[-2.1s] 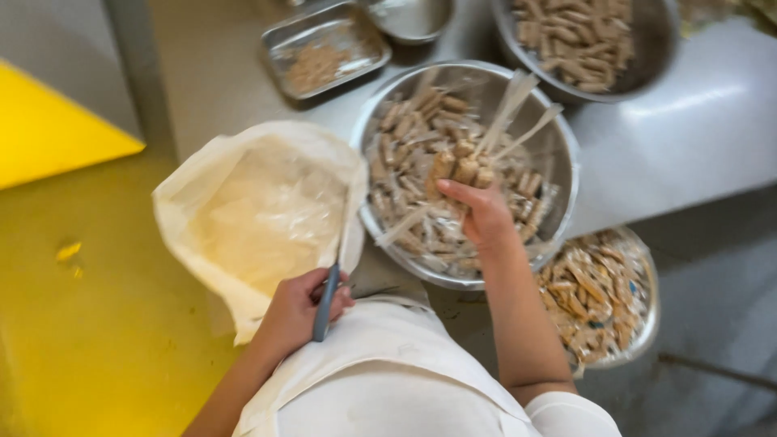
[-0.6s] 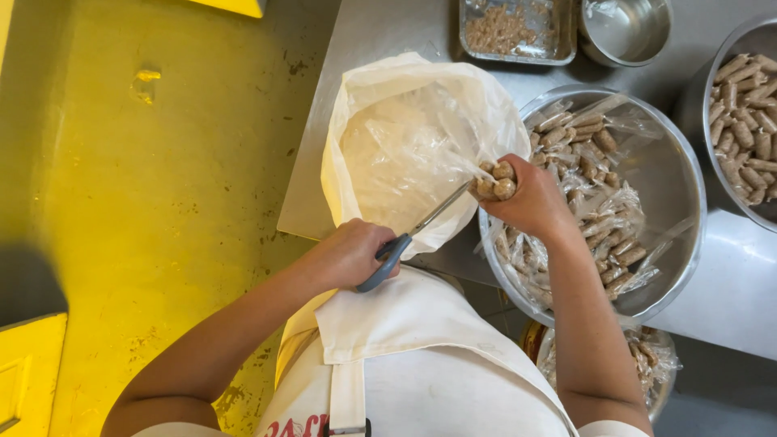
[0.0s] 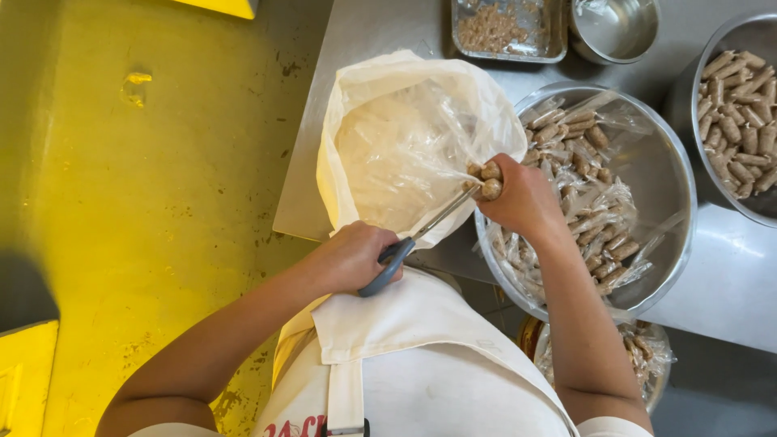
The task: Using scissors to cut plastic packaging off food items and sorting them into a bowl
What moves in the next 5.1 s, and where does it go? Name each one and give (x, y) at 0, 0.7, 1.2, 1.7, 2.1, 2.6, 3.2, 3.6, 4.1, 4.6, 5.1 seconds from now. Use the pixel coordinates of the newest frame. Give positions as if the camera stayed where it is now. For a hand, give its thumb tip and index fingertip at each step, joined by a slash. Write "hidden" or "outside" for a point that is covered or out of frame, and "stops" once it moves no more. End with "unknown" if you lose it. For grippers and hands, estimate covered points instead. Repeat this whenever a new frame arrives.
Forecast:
blue-gray handled scissors: (407, 244) (396, 242) (395, 238) (389, 226) (459, 256) (445, 246) (440, 244) (435, 234) (437, 242) (412, 231) (447, 217)
bunch of plastic-wrapped sausages: (484, 181) (493, 186) (487, 190) (486, 192) (548, 138) (550, 146) (533, 148) (516, 154) (518, 158) (545, 166) hidden
left hand: (402, 271)/(390, 261) (392, 271)/(384, 263) (390, 268)/(382, 263) (390, 249)/(389, 251) (456, 290)/(456, 302) (452, 269)/(451, 284) (446, 272)/(443, 282) (442, 260)/(438, 267) (442, 268)/(440, 276) (424, 252)/(422, 263) (456, 237)/(455, 250)
right hand: (477, 204)/(483, 178) (505, 199)/(495, 178) (498, 203)/(491, 181) (490, 205)/(491, 183) (564, 127)/(552, 113) (558, 138)/(554, 123) (535, 140)/(528, 127) (518, 146)/(512, 134) (519, 148)/(516, 142) (571, 156)/(560, 156) (561, 234)/(574, 222)

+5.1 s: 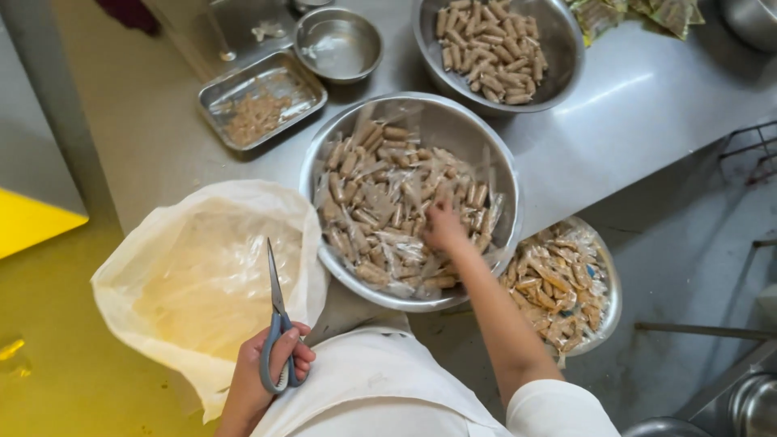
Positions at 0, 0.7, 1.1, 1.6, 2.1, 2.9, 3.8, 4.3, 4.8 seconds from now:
blue-gray handled scissors: (279, 318) (354, 257) (355, 254) (358, 257) (357, 261) (349, 263) (354, 263) stops
bunch of plastic-wrapped sausages: hidden hidden hidden (488, 183) (548, 192) (476, 172) (452, 163) (456, 180) (489, 152)
left hand: (296, 329)/(310, 335) (370, 265)/(376, 270) (372, 261)/(377, 266) (374, 266)/(379, 270) (375, 270)/(377, 274) (368, 273)/(370, 273) (371, 274)/(372, 274) stops
right hand: (423, 228)/(426, 210) (418, 248)/(424, 240) (428, 238)/(421, 236) (498, 180)/(490, 178) (529, 180)/(532, 182) (472, 184)/(485, 166) (428, 171)/(452, 160) (448, 192)/(470, 181) (471, 161)/(478, 149)

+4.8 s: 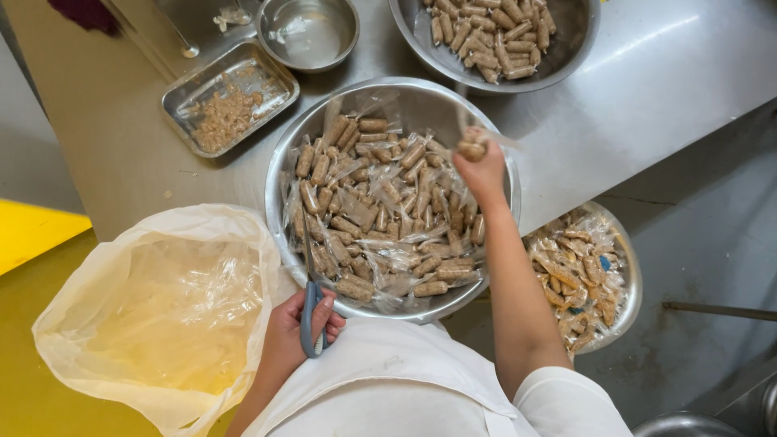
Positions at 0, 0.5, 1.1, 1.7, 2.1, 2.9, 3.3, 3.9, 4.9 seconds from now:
blue-gray handled scissors: (312, 288) (302, 284) (308, 280) (307, 279) (306, 280) (235, 345) (182, 405) (183, 403) (188, 411)
bunch of plastic-wrapped sausages: (472, 146) (408, 158) (405, 163) (403, 171) (404, 174) (276, 235) (225, 276) (220, 303) (233, 311)
left hand: (331, 299)/(337, 300) (321, 292)/(327, 293) (327, 290)/(333, 291) (326, 288)/(332, 290) (325, 289)/(328, 288) (246, 372)/(234, 365) (194, 435)/(192, 432) (193, 436)/(190, 434) outside/(198, 436)
right hand: (451, 157)/(460, 143) (408, 179)/(403, 147) (412, 185)/(407, 167) (410, 189)/(403, 165) (411, 187)/(407, 165) (285, 271)/(263, 229) (242, 304)/(220, 271) (238, 332)/(224, 302) (251, 347)/(245, 311)

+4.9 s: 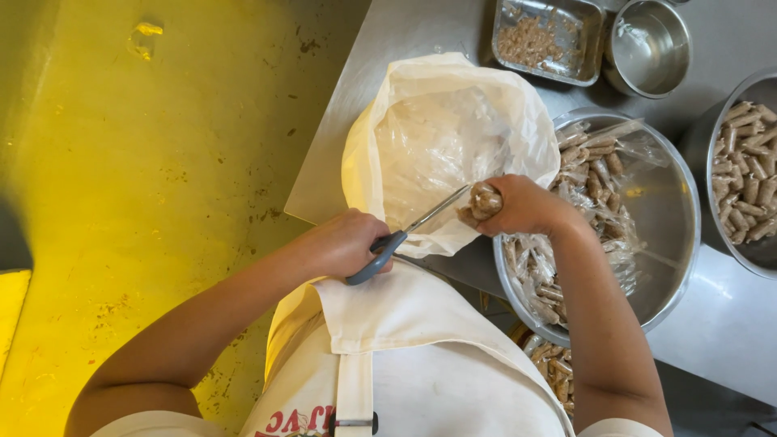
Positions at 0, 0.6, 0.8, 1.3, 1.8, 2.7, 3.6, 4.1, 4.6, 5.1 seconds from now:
blue-gray handled scissors: (398, 237) (404, 232) (408, 234) (410, 228) (471, 253) (463, 231) (454, 226) (452, 228) (367, 162) (358, 130)
bunch of plastic-wrapped sausages: (481, 203) (476, 211) (486, 202) (485, 203) (567, 136) (534, 151) (532, 160) (531, 166) outside hidden
left hand: (389, 268)/(382, 259) (403, 266)/(394, 254) (407, 265)/(395, 252) (402, 254)/(397, 247) (474, 285)/(468, 295) (467, 261)/(463, 267) (462, 249)/(459, 259) (456, 250)/(455, 261) (388, 189)/(386, 163) (369, 156)/(353, 126)
right hand: (477, 241)/(477, 208) (477, 245)/(472, 215) (479, 235)/(480, 205) (479, 235)/(484, 204) (583, 126)/(568, 113) (540, 136)/(535, 136) (544, 149)/(538, 144) (530, 153)/(534, 154) outside (577, 194)/(629, 164)

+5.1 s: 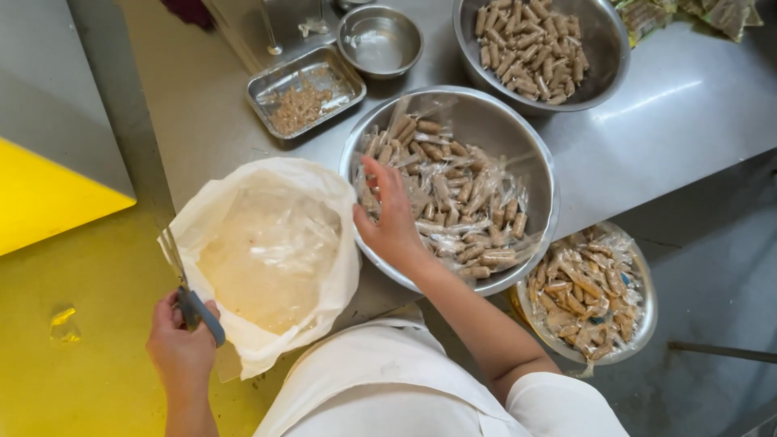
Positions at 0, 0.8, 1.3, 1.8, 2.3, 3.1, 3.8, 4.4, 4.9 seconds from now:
blue-gray handled scissors: (186, 294) (177, 295) (236, 264) (309, 241) (334, 256) (353, 258) (369, 264) (370, 271) (379, 265)
bunch of plastic-wrapped sausages: hidden hidden hidden (474, 166) (453, 144) (446, 128) (431, 137) (417, 152) (422, 160)
left hand: (210, 303)/(182, 293) (206, 289)/(174, 279) (268, 265)/(240, 248) (330, 241)/(310, 222) (345, 261)/(328, 241) (336, 290)/(343, 246) (347, 292)/(360, 251) (346, 300)/(360, 257) (359, 292)/(372, 252)
right hand: (356, 206)/(360, 162) (489, 193)/(489, 177) (462, 226)/(468, 228) (467, 192)/(462, 181) (455, 147)/(456, 138) (444, 140)/(455, 128) (433, 149)/(436, 130) (417, 163)/(426, 141) (426, 173)/(432, 154)

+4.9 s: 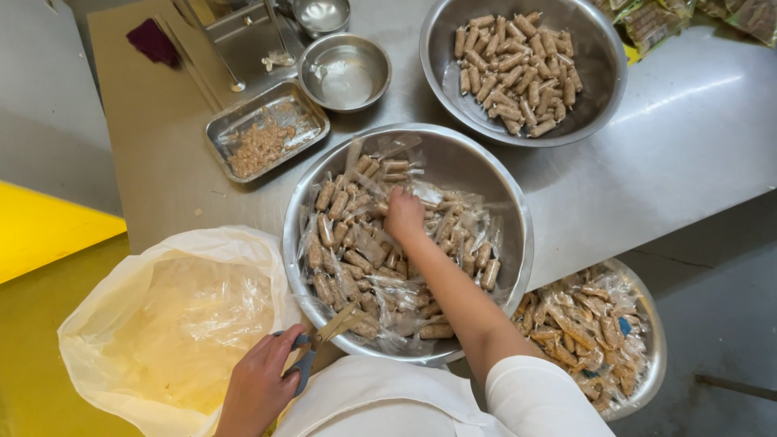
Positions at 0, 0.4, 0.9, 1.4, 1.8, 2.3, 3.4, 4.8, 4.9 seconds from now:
blue-gray handled scissors: (312, 341) (306, 349) (313, 351) (315, 349) (305, 340) (232, 392) outside outside outside
bunch of plastic-wrapped sausages: (388, 202) (397, 184) (406, 181) (421, 177) (430, 170) (304, 261) (233, 320) (196, 265) (202, 261)
left hand: (289, 371)/(302, 329) (284, 382)/(295, 337) (289, 381)/(301, 339) (292, 379)/(304, 335) (308, 363)/(296, 334) (246, 431)/(243, 401) outside outside outside
right hand: (394, 215)/(399, 196) (395, 193)/(418, 179) (396, 186)/(411, 171) (406, 177)/(417, 174) (432, 179)/(418, 153) (307, 303)/(287, 250) (245, 348)/(227, 307) (186, 282)/(186, 261) (186, 266)/(184, 247)

